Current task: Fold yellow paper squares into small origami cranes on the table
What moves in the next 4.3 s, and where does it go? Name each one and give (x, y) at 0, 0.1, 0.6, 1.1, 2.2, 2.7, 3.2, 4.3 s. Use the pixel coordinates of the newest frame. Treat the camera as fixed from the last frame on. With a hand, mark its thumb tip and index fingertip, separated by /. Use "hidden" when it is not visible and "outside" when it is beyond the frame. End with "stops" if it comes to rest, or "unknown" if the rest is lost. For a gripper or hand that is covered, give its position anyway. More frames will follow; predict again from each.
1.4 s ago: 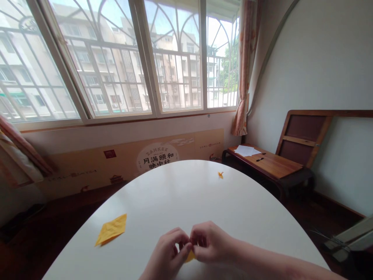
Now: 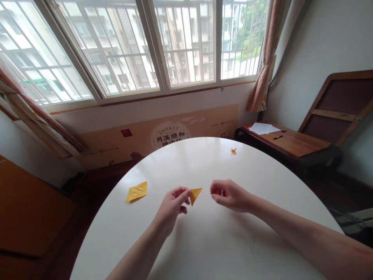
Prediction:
small folded yellow paper: (195, 195) (198, 201) (205, 213) (206, 199) (200, 206) (199, 203) (201, 200) (202, 201)
left hand: (194, 191)/(191, 198) (198, 194)/(195, 202) (207, 206)/(203, 214) (204, 202)/(204, 201) (200, 208)/(202, 201) (199, 205)/(196, 195) (198, 202)/(201, 204) (196, 209)/(205, 206)
right hand: (215, 199)/(212, 199) (210, 199)/(204, 194) (207, 211)/(206, 210) (207, 200)/(207, 201) (206, 205)/(204, 206) (202, 204)/(203, 206) (203, 203)/(203, 205) (205, 202)/(203, 204)

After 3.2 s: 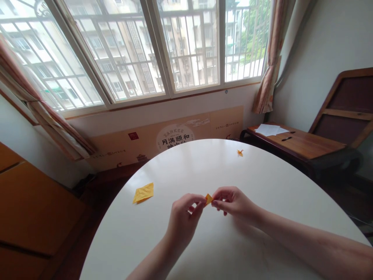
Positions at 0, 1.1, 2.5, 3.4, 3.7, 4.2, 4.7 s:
left hand: (205, 201)/(208, 204) (204, 208)/(213, 206) (213, 207)/(214, 214) (210, 203)/(210, 210) (213, 208)/(213, 215) (208, 200)/(209, 206) (211, 204)/(209, 212)
right hand: (211, 203)/(210, 205) (212, 201)/(210, 203) (214, 194)/(218, 200) (211, 202)/(215, 210) (210, 201)/(213, 208) (210, 205)/(211, 207) (211, 205)/(213, 209)

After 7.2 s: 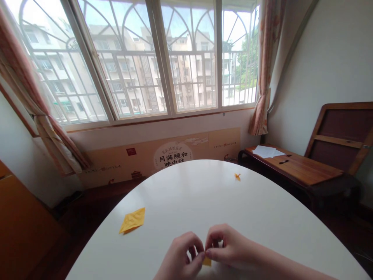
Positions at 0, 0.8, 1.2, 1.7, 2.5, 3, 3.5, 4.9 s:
small folded yellow paper: (207, 260) (206, 264) (209, 270) (211, 262) (211, 272) (214, 278) (207, 252) (205, 251)
left hand: (203, 256)/(202, 260) (199, 263)/(200, 264) (198, 269)/(201, 268) (201, 261)/(202, 260) (208, 266)/(205, 273) (212, 268)/(207, 277) (203, 247)/(202, 253) (202, 246)/(205, 252)
right hand: (208, 256)/(207, 258) (210, 264)/(207, 262) (213, 267)/(209, 266) (216, 262)/(212, 261) (217, 274)/(216, 267) (219, 277)/(219, 268) (212, 247)/(213, 249) (206, 255)/(209, 252)

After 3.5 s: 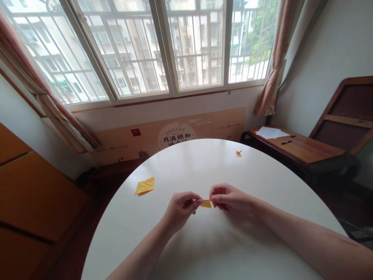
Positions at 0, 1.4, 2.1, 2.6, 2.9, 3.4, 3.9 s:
right hand: (210, 200)/(211, 203) (205, 205)/(208, 204) (207, 205)/(208, 207) (211, 198)/(212, 202) (212, 192)/(212, 196) (211, 198)/(208, 198) (212, 204)/(209, 204)

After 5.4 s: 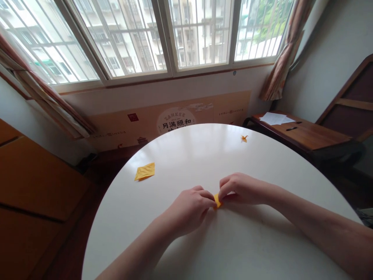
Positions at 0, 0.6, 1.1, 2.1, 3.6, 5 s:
left hand: (208, 208)/(222, 214) (211, 210)/(220, 220) (214, 215)/(220, 223) (215, 215)/(218, 224) (216, 212)/(223, 217) (213, 209)/(222, 215)
right hand: (221, 203)/(219, 207) (223, 199)/(220, 202) (223, 201)/(222, 202) (226, 202)/(224, 205) (223, 199)/(224, 203) (222, 197)/(226, 202)

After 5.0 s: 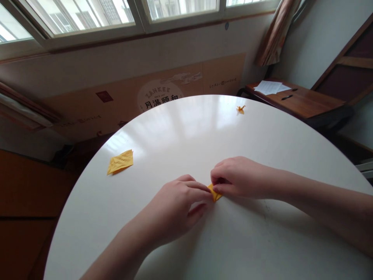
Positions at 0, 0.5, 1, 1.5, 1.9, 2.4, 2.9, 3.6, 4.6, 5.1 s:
left hand: (206, 206)/(218, 213) (207, 208)/(218, 212) (206, 209)/(221, 210) (209, 208)/(219, 214) (205, 211)/(216, 211) (205, 216)/(216, 218) (210, 229)/(224, 211) (219, 232)/(221, 206) (229, 231)/(217, 192) (225, 234)/(221, 196)
right hand: (217, 188)/(221, 192) (218, 188)/(221, 193) (217, 187)/(223, 192) (217, 187)/(222, 192) (217, 187)/(222, 191) (217, 187)/(220, 191) (217, 176)/(225, 175) (213, 186)/(222, 184) (212, 180)/(218, 181) (219, 186)/(218, 193)

